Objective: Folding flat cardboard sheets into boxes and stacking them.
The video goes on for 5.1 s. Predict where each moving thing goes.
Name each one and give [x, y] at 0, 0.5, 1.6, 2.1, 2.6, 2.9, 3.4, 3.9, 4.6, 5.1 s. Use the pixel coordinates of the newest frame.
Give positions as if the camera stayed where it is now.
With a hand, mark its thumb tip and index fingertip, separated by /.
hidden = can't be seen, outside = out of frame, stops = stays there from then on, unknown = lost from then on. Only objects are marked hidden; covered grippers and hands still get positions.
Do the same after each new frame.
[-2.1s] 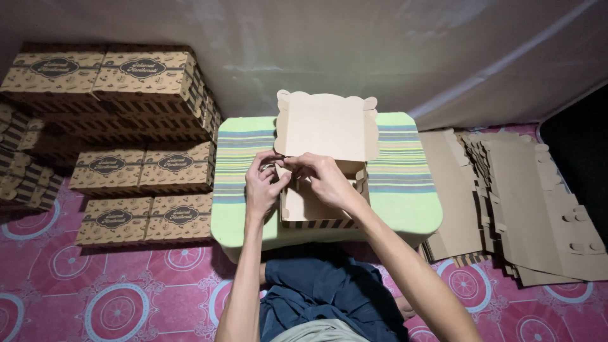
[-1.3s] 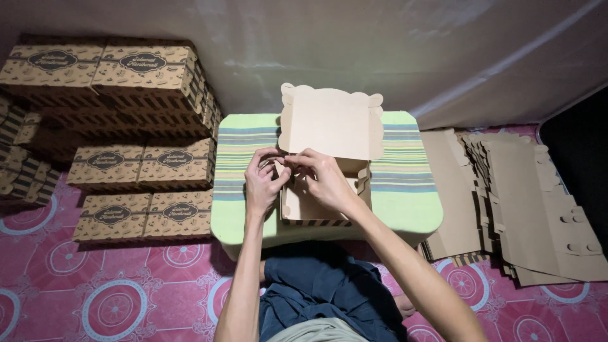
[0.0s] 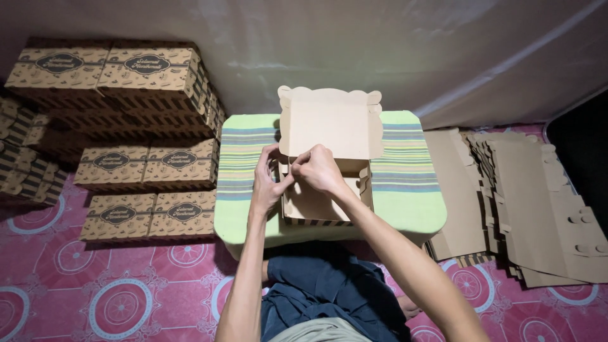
brown cardboard box with striped sides: [329, 161] [328, 159] [310, 159] [317, 145] [319, 153] stops
left hand: [296, 174]/[286, 147] [289, 166]/[286, 144] [263, 151]/[274, 143] [281, 153]/[276, 141] [290, 163]/[289, 153] [300, 168]/[304, 160] [345, 199]/[338, 163] [349, 202]/[340, 167] [350, 205]/[342, 168] [349, 205]/[340, 174]
right hand: [291, 169]/[293, 174] [299, 176]/[302, 182] [358, 165]/[350, 158] [344, 129]/[340, 128] [380, 181]/[369, 168] [363, 192]/[357, 164] [347, 195]/[342, 169] [351, 183]/[344, 159] [355, 198]/[347, 173] [352, 188]/[342, 165]

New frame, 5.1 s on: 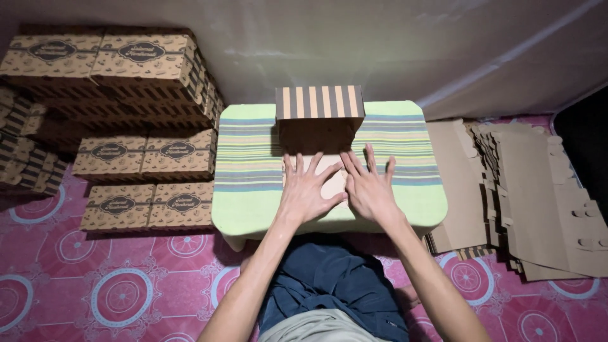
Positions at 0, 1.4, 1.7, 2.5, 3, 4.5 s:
left hand: [348, 197]/[339, 166] [328, 184]/[320, 160] [329, 168]/[318, 154] [316, 202]/[313, 176] [289, 211]/[291, 206] [277, 187]/[285, 182]
right hand: [351, 179]/[342, 156] [348, 170]/[341, 150] [348, 170]/[342, 149] [347, 171]/[340, 149] [348, 210]/[347, 174] [294, 204]/[284, 187]

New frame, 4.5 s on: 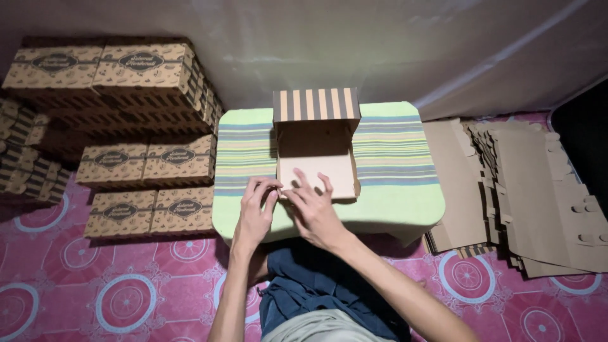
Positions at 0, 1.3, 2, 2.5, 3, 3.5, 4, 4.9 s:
left hand: [274, 192]/[282, 187] [279, 189]/[273, 169] [279, 190]/[272, 168] [280, 194]/[272, 168] [280, 193]/[273, 168] [280, 191]/[278, 180] [280, 191]/[282, 186] [284, 193]/[281, 196]
right hand: [292, 209]/[281, 192] [279, 198]/[277, 186] [280, 199]/[277, 186] [281, 199]/[276, 187] [281, 200]/[276, 186] [296, 194]/[290, 195] [284, 192]/[289, 197] [291, 187]/[291, 193]

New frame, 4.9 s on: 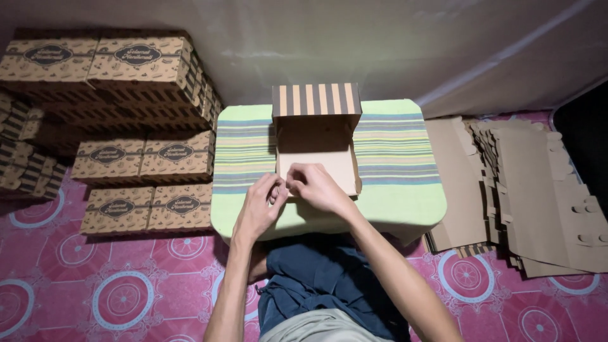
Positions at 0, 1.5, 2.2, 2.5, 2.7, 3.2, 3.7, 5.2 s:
left hand: [286, 190]/[282, 192] [361, 187]/[357, 179] [361, 187]/[364, 178] [360, 188]/[360, 180] [359, 189]/[360, 179] [358, 189]/[358, 177] stops
right hand: [293, 184]/[293, 189] [365, 180]/[359, 179] [362, 185]/[359, 177] stops

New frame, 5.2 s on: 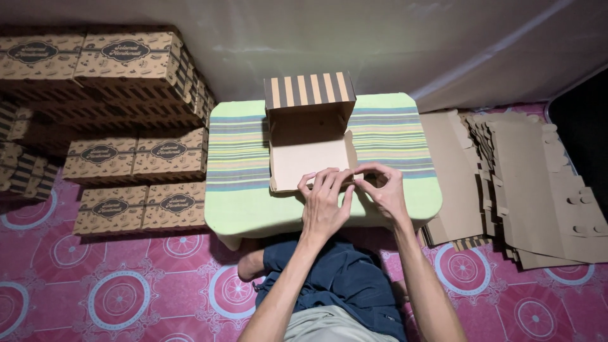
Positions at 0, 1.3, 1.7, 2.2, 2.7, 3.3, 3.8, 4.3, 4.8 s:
left hand: [352, 185]/[354, 171] [348, 186]/[351, 177] [349, 186]/[350, 177] [348, 185]/[350, 179] stops

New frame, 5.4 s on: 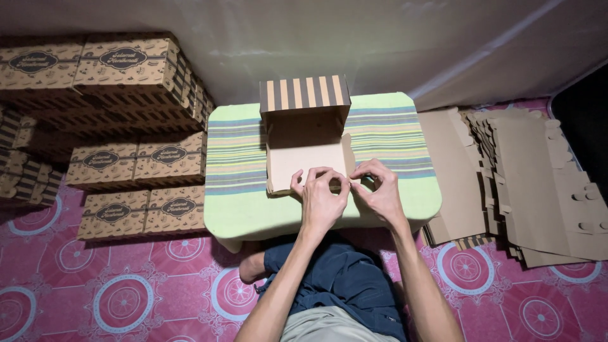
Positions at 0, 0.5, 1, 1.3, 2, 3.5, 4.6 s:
left hand: [346, 180]/[345, 185] [345, 180]/[345, 182] [341, 179]/[341, 163] [342, 180]/[337, 162] [347, 180]/[342, 167] stops

